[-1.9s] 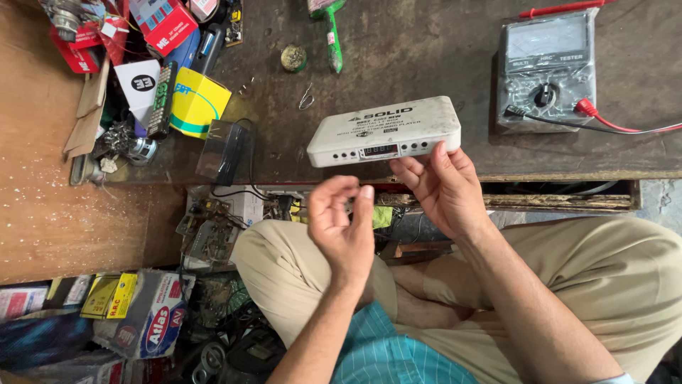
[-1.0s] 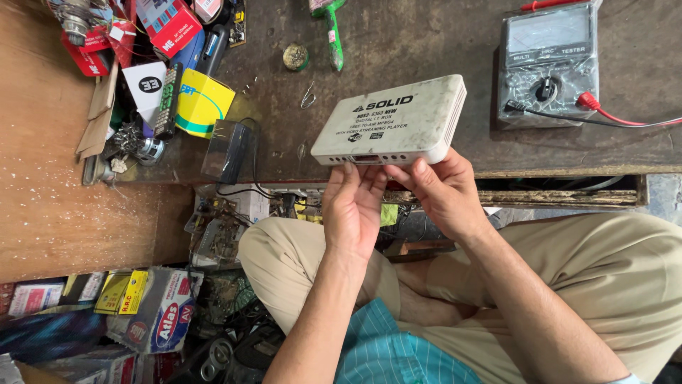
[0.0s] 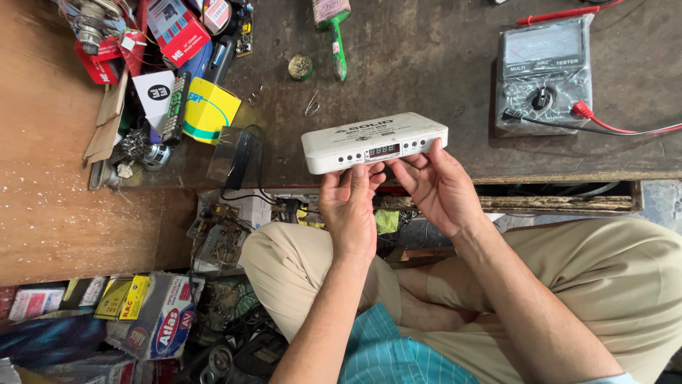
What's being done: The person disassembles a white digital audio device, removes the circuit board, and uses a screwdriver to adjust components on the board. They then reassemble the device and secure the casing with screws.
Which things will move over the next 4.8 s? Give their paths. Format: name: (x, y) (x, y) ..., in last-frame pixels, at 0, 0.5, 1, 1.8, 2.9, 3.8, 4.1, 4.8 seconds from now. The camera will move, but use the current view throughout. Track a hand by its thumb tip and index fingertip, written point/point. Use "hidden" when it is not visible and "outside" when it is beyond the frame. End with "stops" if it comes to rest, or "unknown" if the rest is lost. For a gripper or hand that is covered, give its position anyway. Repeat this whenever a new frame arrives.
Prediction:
white set-top box top cover: (374, 142) (373, 140) (382, 143) (380, 161) (380, 106) (382, 110) (366, 99) (333, 122)
green main circuit board: hidden hidden (406, 178) (408, 234) (435, 196) (442, 202) (442, 209) (411, 138)
narrow display circuit board with ribbon cable: (383, 151) (388, 145) (371, 148) (354, 163) (373, 104) (390, 115) (386, 131) (408, 33)
left hand: (360, 167)/(355, 151) (356, 163)/(361, 146) (309, 181)/(313, 141) (331, 190)/(371, 176) (362, 126)/(377, 102) (363, 127)/(380, 104) (339, 115)/(364, 110) (271, 133)/(308, 126)
right hand: (442, 140)/(409, 135) (444, 135)/(411, 133) (415, 89)/(407, 122) (372, 169)/(364, 165) (384, 105)/(379, 111) (400, 110)/(393, 114) (398, 127)/(394, 131) (426, 28)/(420, 42)

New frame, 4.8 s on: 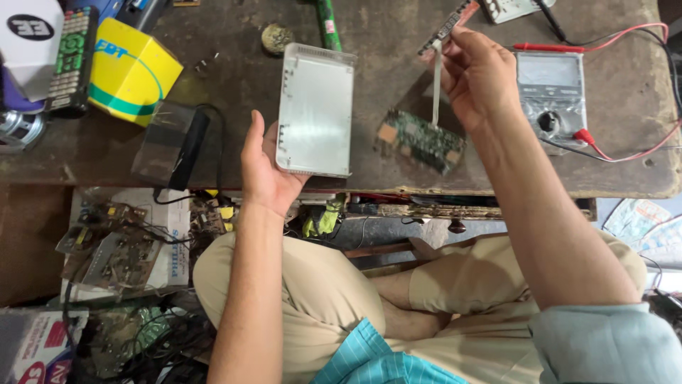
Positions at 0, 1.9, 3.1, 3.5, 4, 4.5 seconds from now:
white set-top box top cover: (315, 111) (304, 124) stops
green main circuit board: (422, 141) (432, 121) (462, 105) (427, 146) (418, 149) (410, 151)
narrow display circuit board with ribbon cable: (448, 29) (469, 40) (470, 112) (478, 136) (473, 111) (478, 96)
white perforated base panel: (516, 7) outside (376, 147) (405, 138) (407, 128) (408, 120)
left hand: (252, 115)/(299, 113) outside (360, 185)/(353, 162) (378, 179)/(375, 154) (382, 175)/(383, 147) (386, 168)/(384, 139)
right hand: (461, 28)/(453, 41) (431, 158)/(466, 80) (485, 150)/(504, 117) (425, 186)/(472, 140) (415, 199)/(460, 152) (421, 200)/(453, 150)

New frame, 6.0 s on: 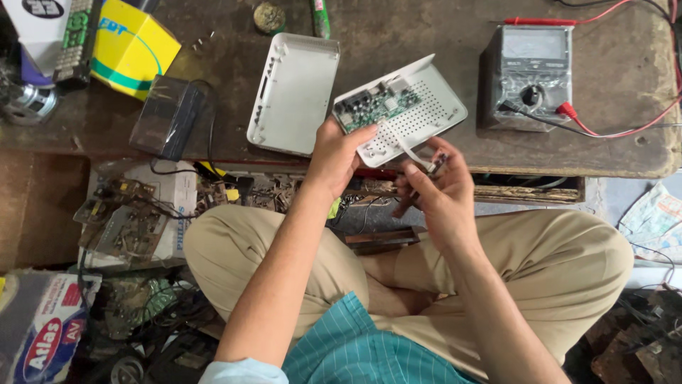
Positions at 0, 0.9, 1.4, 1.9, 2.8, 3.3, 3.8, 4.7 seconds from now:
green main circuit board: (378, 105) (382, 93) (383, 93) (385, 92) (397, 98) stops
narrow display circuit board with ribbon cable: (420, 186) (418, 158) (420, 154) (422, 157) (449, 154) stops
white perforated base panel: (401, 112) (401, 101) (402, 100) (406, 99) (421, 108) stops
worn wooden tool drawer: (469, 190) (469, 190) (469, 190) (469, 190) (469, 190) (469, 190) (469, 190) (463, 212)
left hand: (375, 127)/(375, 108) (368, 110)/(338, 68) (373, 116)/(337, 67) (374, 114)/(347, 72) (242, 70)/(233, 71) unknown
right hand: (416, 169)/(435, 137) (397, 161)/(414, 120) (398, 158)/(416, 122) (392, 164)/(416, 120) (402, 164)/(430, 125) (408, 153)/(431, 126) (425, 227)/(435, 216) (427, 231)/(457, 207)

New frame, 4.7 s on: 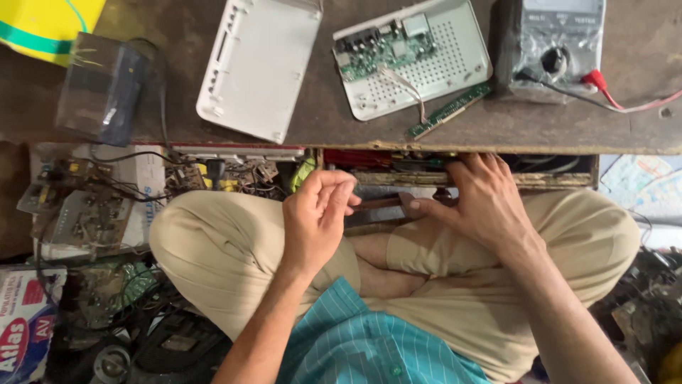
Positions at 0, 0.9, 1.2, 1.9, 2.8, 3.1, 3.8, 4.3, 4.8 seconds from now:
small thin screwdriver: hidden hidden hidden hidden hidden (550, 11) (456, 73) (454, 74) (456, 66)
left hand: (350, 184)/(350, 179) (354, 77)/(355, 65) (355, 76)/(357, 65) (352, 74)/(354, 65) (366, 83)/(369, 71) (389, 72)/(392, 59) (406, 74)/(407, 62) (410, 78)/(413, 65) (401, 70)/(399, 48)
right hand: (421, 202)/(453, 174) (421, 208)/(451, 180) (422, 210)/(445, 168) (539, 110)/(612, 68) (598, 12)/outside (556, 33)/(549, 14) (467, 85)/(473, 67) (462, 85)/(466, 69) (470, 73)/(475, 59)

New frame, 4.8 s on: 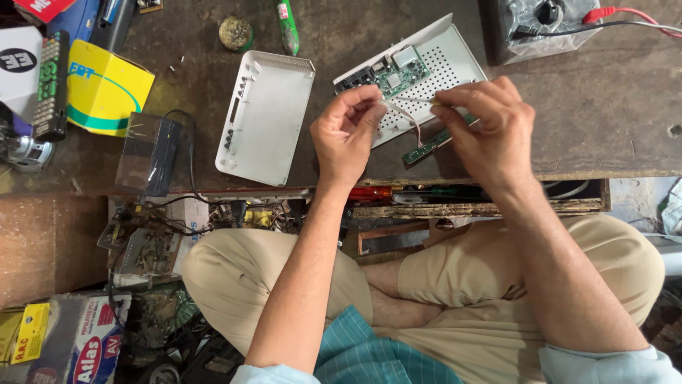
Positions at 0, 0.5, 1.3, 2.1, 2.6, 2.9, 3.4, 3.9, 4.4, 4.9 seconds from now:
small thin screwdriver: (426, 100) (461, 112) (425, 112) (402, 110) (408, 99) (408, 156) (398, 144) (369, 119) (378, 121) (381, 122)
left hand: (381, 108)/(374, 90) (379, 150)/(329, 75) (380, 155)/(319, 91) (386, 156)/(320, 92) (371, 134)/(313, 85) (359, 133)/(309, 83) (360, 133)/(305, 90) stops
right hand: (441, 105)/(442, 93) (442, 113)/(458, 102) (422, 119)/(418, 107) (394, 120)/(396, 110) (398, 95)/(396, 89) (394, 149)/(397, 142) (384, 132)/(384, 124) (361, 123)/(361, 114) (365, 127)/(362, 112) (372, 130)/(363, 115)

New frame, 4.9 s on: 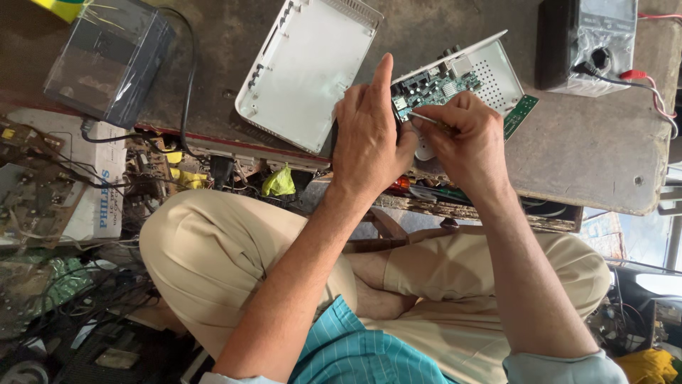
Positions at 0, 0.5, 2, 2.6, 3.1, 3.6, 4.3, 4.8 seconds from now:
small thin screwdriver: (437, 123) (464, 121) (438, 97) hidden hidden hidden hidden hidden
right hand: (421, 127)/(420, 108) (451, 113)/(452, 109) (425, 110)/(424, 88) (462, 103)/(442, 92) (454, 109)/(437, 101) (451, 106)/(458, 109) (463, 100)/(467, 100) (459, 101)/(465, 99)

